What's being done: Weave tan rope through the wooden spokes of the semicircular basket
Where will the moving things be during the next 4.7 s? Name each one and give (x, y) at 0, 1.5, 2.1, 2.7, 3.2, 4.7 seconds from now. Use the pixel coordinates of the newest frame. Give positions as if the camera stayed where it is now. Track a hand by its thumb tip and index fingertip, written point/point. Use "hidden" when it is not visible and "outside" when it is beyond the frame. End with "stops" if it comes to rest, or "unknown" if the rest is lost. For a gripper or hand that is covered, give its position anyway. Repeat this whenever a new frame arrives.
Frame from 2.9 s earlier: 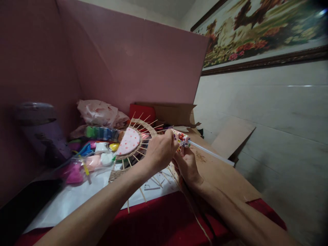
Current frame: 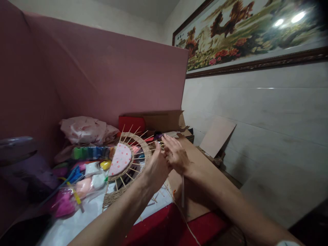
tan rope: hidden (169, 192) (170, 200) (172, 211) (178, 232) (173, 220)
right hand: (164, 148)/(160, 139) (167, 146)/(168, 149) (155, 154)/(155, 158) (158, 166)/(159, 171) (154, 176)/(156, 179) (175, 163)/(174, 163)

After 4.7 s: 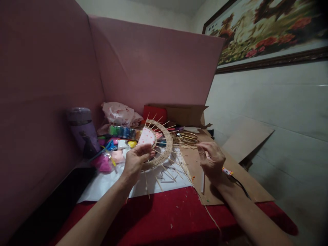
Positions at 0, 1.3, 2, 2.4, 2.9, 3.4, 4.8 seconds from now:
left hand: (153, 154)/(151, 146) (142, 170)/(143, 169) (141, 170)/(143, 171) (142, 168)/(144, 170) (147, 157)/(145, 155) (135, 154)/(137, 149) (151, 166)/(150, 168)
right hand: (198, 148)/(197, 148) (197, 149)/(197, 150) (195, 150)/(195, 151) (197, 149)/(196, 150) (196, 151)/(195, 152) (178, 169)/(177, 169) (177, 169)/(174, 169)

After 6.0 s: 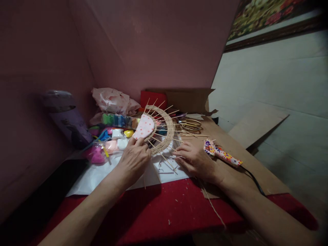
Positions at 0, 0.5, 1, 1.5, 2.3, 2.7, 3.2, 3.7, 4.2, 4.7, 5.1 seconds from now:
floral hot glue gun: (219, 152) (219, 152) (215, 149) (225, 138) (169, 154) (166, 153) stops
right hand: (177, 158)/(172, 157) (191, 145)/(186, 144) (222, 156)/(215, 147) (226, 149)/(221, 144) (168, 164)/(174, 174) (165, 164)/(168, 171) (163, 162)/(167, 170) (164, 165)/(168, 171) stops

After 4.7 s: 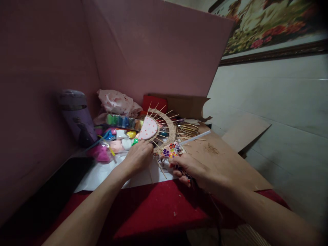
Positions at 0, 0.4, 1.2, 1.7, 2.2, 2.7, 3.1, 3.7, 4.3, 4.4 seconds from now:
floral hot glue gun: (172, 151) (172, 151) (171, 153) (172, 152) (172, 152) (172, 153) (177, 148) (221, 135) (220, 149) (219, 149)
right hand: (171, 162)/(175, 168) (171, 163)/(176, 168) (171, 165)/(177, 171) (170, 162)/(174, 169) (170, 162)/(174, 169) (170, 162)/(174, 169) (173, 156)/(177, 162) (215, 140)/(213, 142) (219, 153)/(218, 146) (219, 152)/(218, 145)

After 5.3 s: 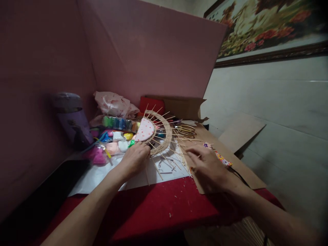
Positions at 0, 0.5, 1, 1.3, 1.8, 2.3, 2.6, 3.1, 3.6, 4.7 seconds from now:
tan rope: (184, 156) (196, 165) stops
left hand: (147, 154)/(147, 157) (148, 154)/(147, 158) (147, 153)/(146, 156) (149, 153)/(148, 157) (150, 154)/(149, 158) (149, 156)/(149, 160) (149, 156)/(150, 159) (149, 156)/(151, 160) (149, 159)/(151, 163) (151, 156)/(153, 159)
right hand: (190, 153)/(185, 155) (158, 164)/(157, 167) (157, 163)/(157, 167) (158, 164)/(157, 168) (159, 164)/(156, 163) (158, 165)/(152, 156) (158, 164)/(152, 157) (156, 165)/(150, 158) (156, 165)/(151, 159) (156, 166)/(152, 161)

